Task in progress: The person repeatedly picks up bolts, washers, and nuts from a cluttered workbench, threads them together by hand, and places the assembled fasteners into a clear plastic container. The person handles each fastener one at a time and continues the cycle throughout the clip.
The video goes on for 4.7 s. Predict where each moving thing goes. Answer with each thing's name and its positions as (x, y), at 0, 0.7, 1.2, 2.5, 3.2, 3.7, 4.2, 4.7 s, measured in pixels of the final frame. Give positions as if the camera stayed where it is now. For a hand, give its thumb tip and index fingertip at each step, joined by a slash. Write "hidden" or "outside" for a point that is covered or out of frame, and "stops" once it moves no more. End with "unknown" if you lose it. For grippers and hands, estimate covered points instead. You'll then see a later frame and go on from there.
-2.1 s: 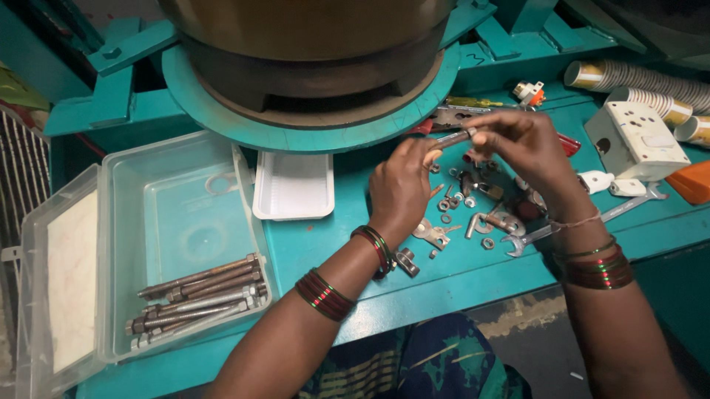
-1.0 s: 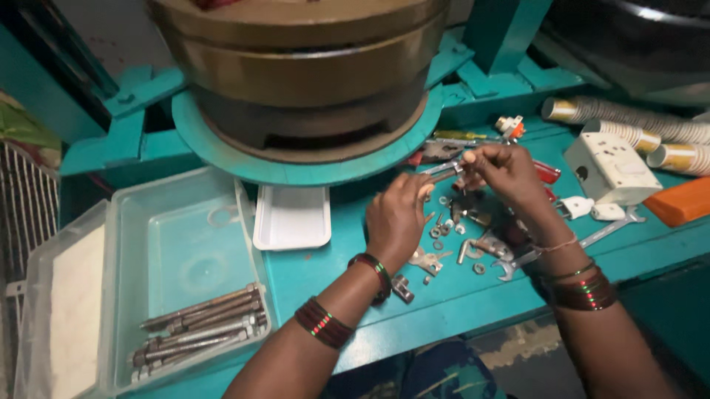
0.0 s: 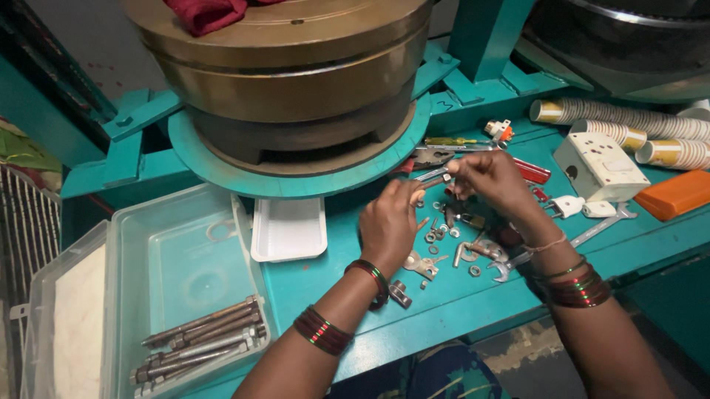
left hand: (415, 196)/(417, 183) (417, 194)/(418, 181) (418, 191)/(417, 181) (416, 192)/(416, 178) (416, 191)/(414, 179) (430, 191)/(415, 204) (436, 198)/(417, 207) (429, 189)/(412, 202)
right hand: (449, 169)/(443, 174) (448, 166)/(442, 178) (455, 179)/(444, 169) (450, 173)/(445, 185) (448, 173)/(445, 170) (444, 186)/(442, 182) stops

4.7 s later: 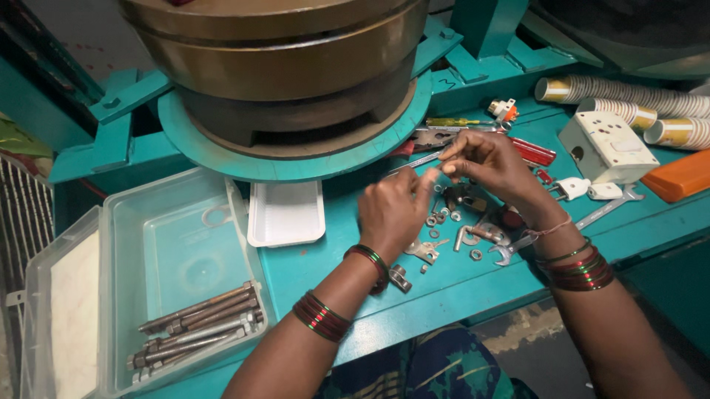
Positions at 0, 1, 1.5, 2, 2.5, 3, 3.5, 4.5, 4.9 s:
long steel bolt with hex nut: (437, 171) (431, 177) (426, 162) stops
left hand: (430, 172)/(413, 186) (429, 174)/(413, 149) (429, 176)/(411, 148) (435, 172)/(414, 146) (437, 175)/(411, 147) (429, 174)/(412, 147) (423, 171)/(411, 154) (422, 167)/(412, 168) (429, 173)/(417, 168)
right hand: (447, 166)/(446, 161) (441, 178)/(437, 170) (430, 170)/(418, 158) (435, 159)/(429, 147) (435, 156)/(434, 147) stops

